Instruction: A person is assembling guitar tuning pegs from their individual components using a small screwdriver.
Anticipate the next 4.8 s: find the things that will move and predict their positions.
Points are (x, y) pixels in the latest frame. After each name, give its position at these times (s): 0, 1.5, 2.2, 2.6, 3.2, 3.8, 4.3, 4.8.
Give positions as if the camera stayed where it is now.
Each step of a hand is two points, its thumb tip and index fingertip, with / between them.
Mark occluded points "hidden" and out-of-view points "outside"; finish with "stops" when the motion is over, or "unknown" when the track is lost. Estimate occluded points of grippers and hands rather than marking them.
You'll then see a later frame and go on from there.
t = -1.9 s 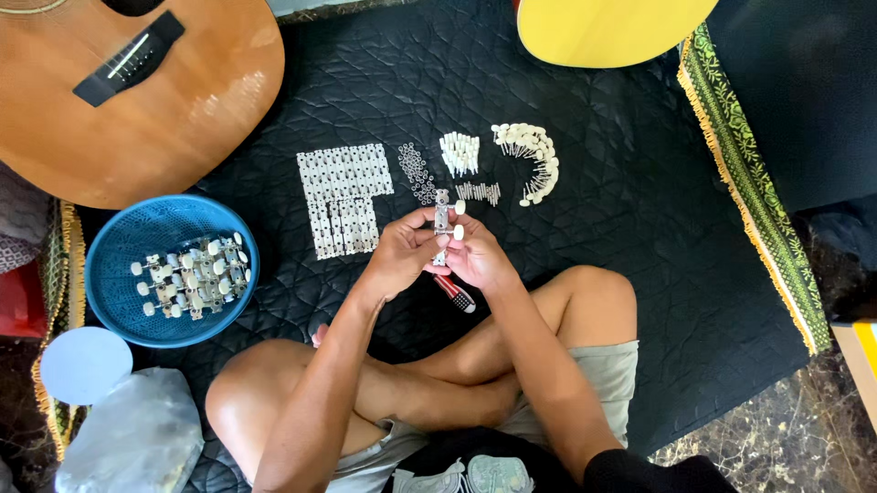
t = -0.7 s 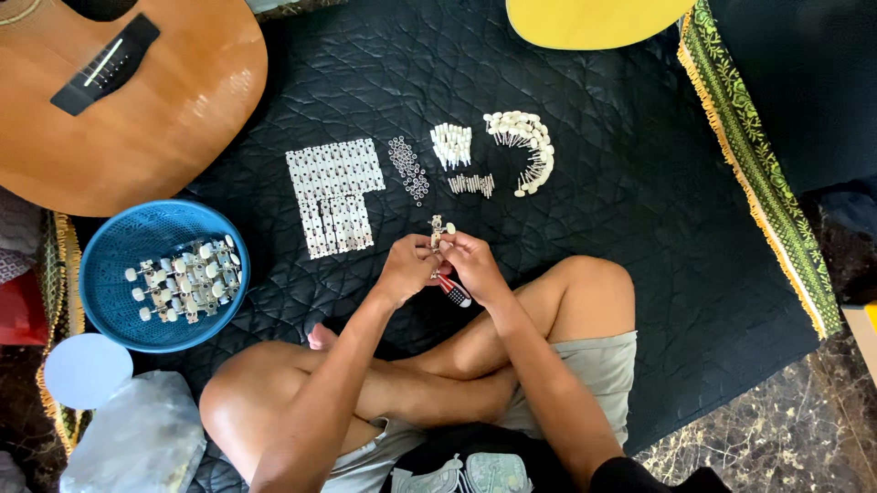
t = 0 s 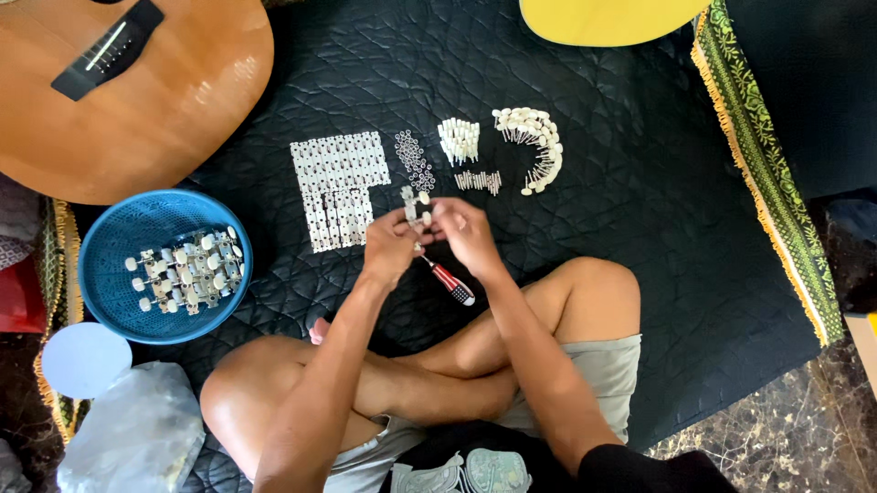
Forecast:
left hand: (422, 228)/(417, 214) (406, 218)/(408, 198) (409, 220)/(410, 197) (410, 221)/(411, 198) (411, 216)/(414, 200) (420, 219)/(417, 201) stops
right hand: (432, 211)/(428, 202) (405, 212)/(403, 207) (411, 208)/(408, 207) (405, 211)/(402, 209) (407, 213)/(403, 206) (415, 210)/(412, 200) (405, 212)/(407, 205) (402, 212)/(405, 206)

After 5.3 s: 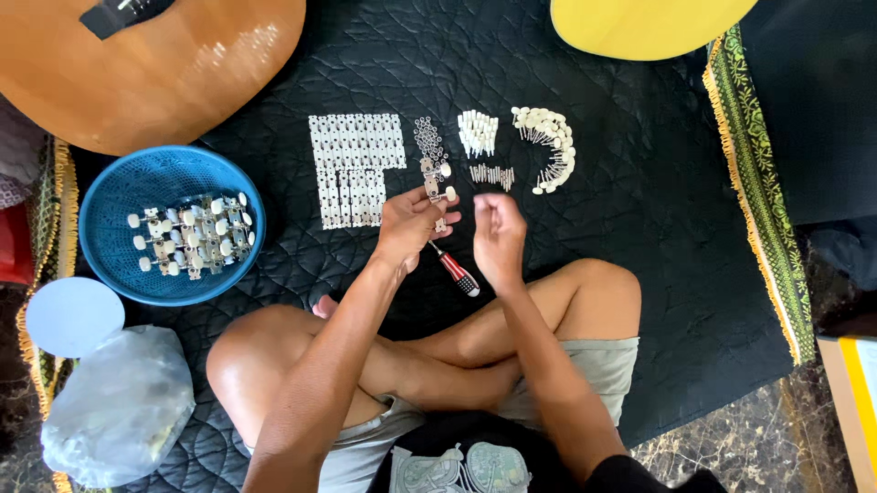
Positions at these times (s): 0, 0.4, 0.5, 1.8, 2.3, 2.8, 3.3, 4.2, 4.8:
metal tuner plate assembly with white knobs: (434, 194) (433, 188) (429, 188) (430, 190) (433, 188) (433, 186) (436, 175) (441, 183) (437, 191)
small stars-and-stripes screwdriver: (458, 271) (455, 263) (469, 244) (467, 215) (466, 212) (471, 219) (472, 226) (480, 228) (479, 238)
left hand: (444, 203)/(441, 188) (444, 198)/(440, 181) (439, 194)/(435, 180) (436, 201)/(433, 182) (430, 199)/(422, 176) (429, 197)/(421, 167) (428, 189)/(422, 152) (428, 189)/(425, 153) (425, 196)/(423, 167)
right hand: (484, 203)/(475, 202) (452, 281)/(460, 265) (466, 260)/(470, 253) (468, 225)/(468, 206) (474, 224)/(466, 206) (467, 225)/(468, 210) (467, 244)/(483, 227) (483, 238)/(485, 223) (505, 244)/(488, 227)

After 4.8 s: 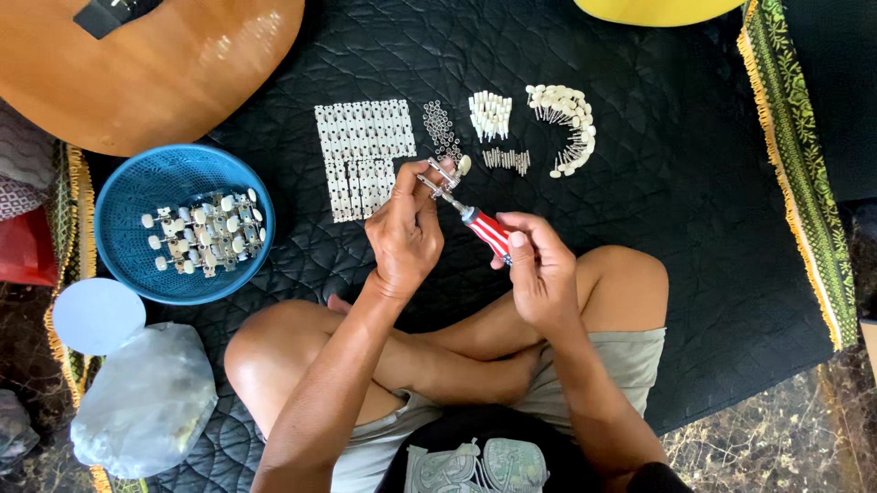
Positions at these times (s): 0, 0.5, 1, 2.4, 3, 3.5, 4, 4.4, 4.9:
metal tuner plate assembly with white knobs: (444, 182) (448, 183) (437, 184) (439, 183) (438, 183) (439, 181) (442, 181) (439, 178) (437, 160)
small stars-and-stripes screwdriver: (489, 231) (494, 228) (485, 230) (492, 229) (491, 227) (493, 224) (493, 225) (487, 222) (481, 195)
left hand: (431, 187)/(427, 157) (434, 188)/(432, 164) (424, 192)/(421, 166) (426, 192)/(423, 162) (429, 191)/(423, 162) (428, 190)/(421, 161) (429, 190)/(425, 159) (429, 191)/(422, 159) (431, 170)/(427, 139)
right hand: (518, 235)/(499, 218) (513, 230)/(500, 212) (514, 236)/(498, 216) (496, 249)/(511, 222) (535, 231)/(518, 215) (504, 245)/(513, 216) (527, 230)/(511, 214) (513, 231)/(504, 211) (499, 196)/(497, 182)

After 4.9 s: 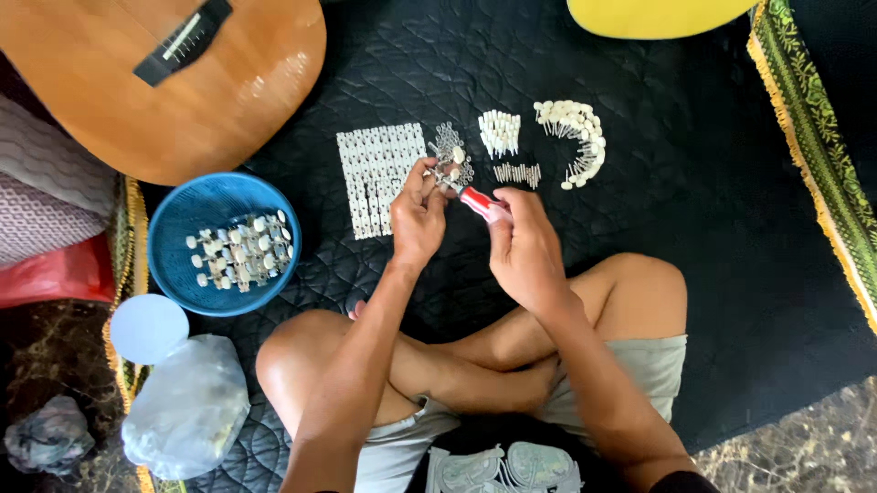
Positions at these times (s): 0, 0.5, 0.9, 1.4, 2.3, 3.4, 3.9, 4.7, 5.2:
metal tuner plate assembly with white knobs: (444, 175) (430, 166) (430, 168) (429, 167) (433, 166) (423, 165) (432, 169) (429, 166) (428, 179)
small stars-and-stripes screwdriver: (481, 204) (471, 184) (470, 182) (454, 182) (449, 184) (445, 188) (454, 187) (457, 202) (487, 261)
right hand: (497, 204)/(496, 191) (472, 196)/(491, 176) (477, 189)/(486, 180) (459, 202)/(463, 171) (458, 202)/(458, 182) (452, 206)/(455, 187) (458, 187)/(471, 186) (466, 195)/(468, 225) (494, 270)/(495, 262)

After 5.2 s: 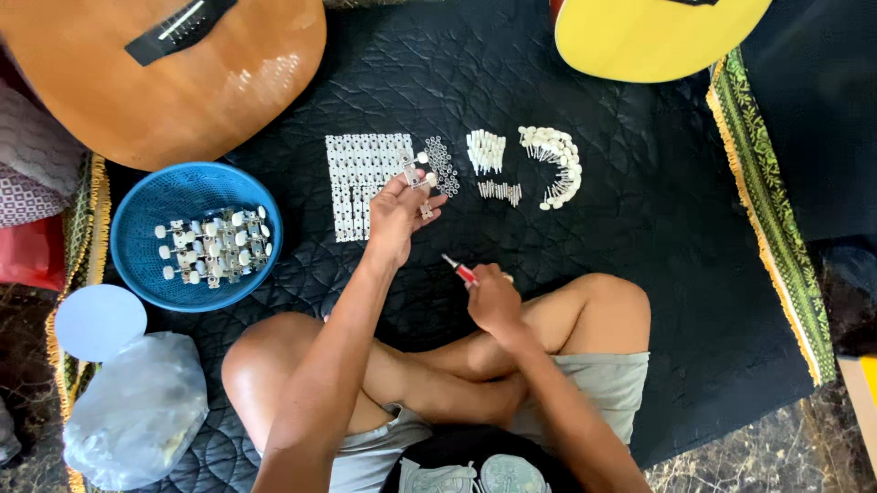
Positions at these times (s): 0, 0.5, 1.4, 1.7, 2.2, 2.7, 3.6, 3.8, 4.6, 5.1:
metal tuner plate assembly with white knobs: (417, 189) (424, 202) (434, 194) (439, 194) (440, 191) (455, 205) (454, 207) (458, 210) (453, 213) (448, 210)
tuning key with white knob: (544, 205) (544, 205) (545, 204) (536, 209) (529, 219) (477, 235) (469, 236) stops
left hand: (425, 190)/(423, 174) (434, 199)/(434, 194) (435, 193)/(442, 186) (440, 196)/(448, 184) (445, 205)/(449, 178) (459, 216)/(468, 193) (459, 228)/(467, 192) (462, 233)/(470, 195) (457, 226)/(468, 202) (455, 228)/(461, 197)
right hand: (473, 283)/(474, 275) (494, 260)/(500, 257) (530, 223)/(536, 209) (525, 224)/(533, 216) (533, 224)/(532, 223) (482, 232)/(480, 221) (476, 234)/(469, 229) (475, 237)/(468, 235) (469, 237)/(458, 232) (464, 232)/(453, 233)

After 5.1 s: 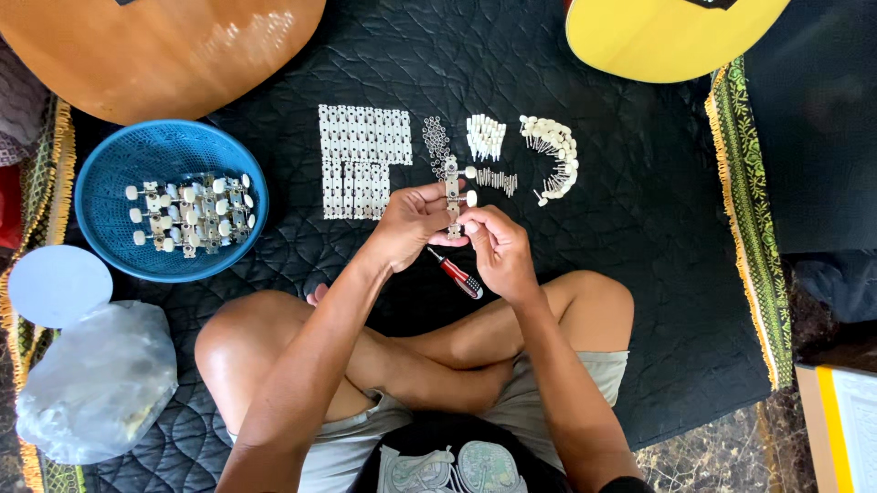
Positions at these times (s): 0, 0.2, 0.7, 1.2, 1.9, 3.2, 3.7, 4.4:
small metal string post: hidden hidden hidden hidden hidden (511, 193) (479, 215) hidden
right hand: (467, 221)/(456, 221) (470, 220)/(457, 222) (471, 213)/(462, 221) (459, 225)/(460, 207) (473, 227)/(463, 242) (514, 202)/(517, 196) (489, 212)/(487, 211) (453, 224)/(456, 209)

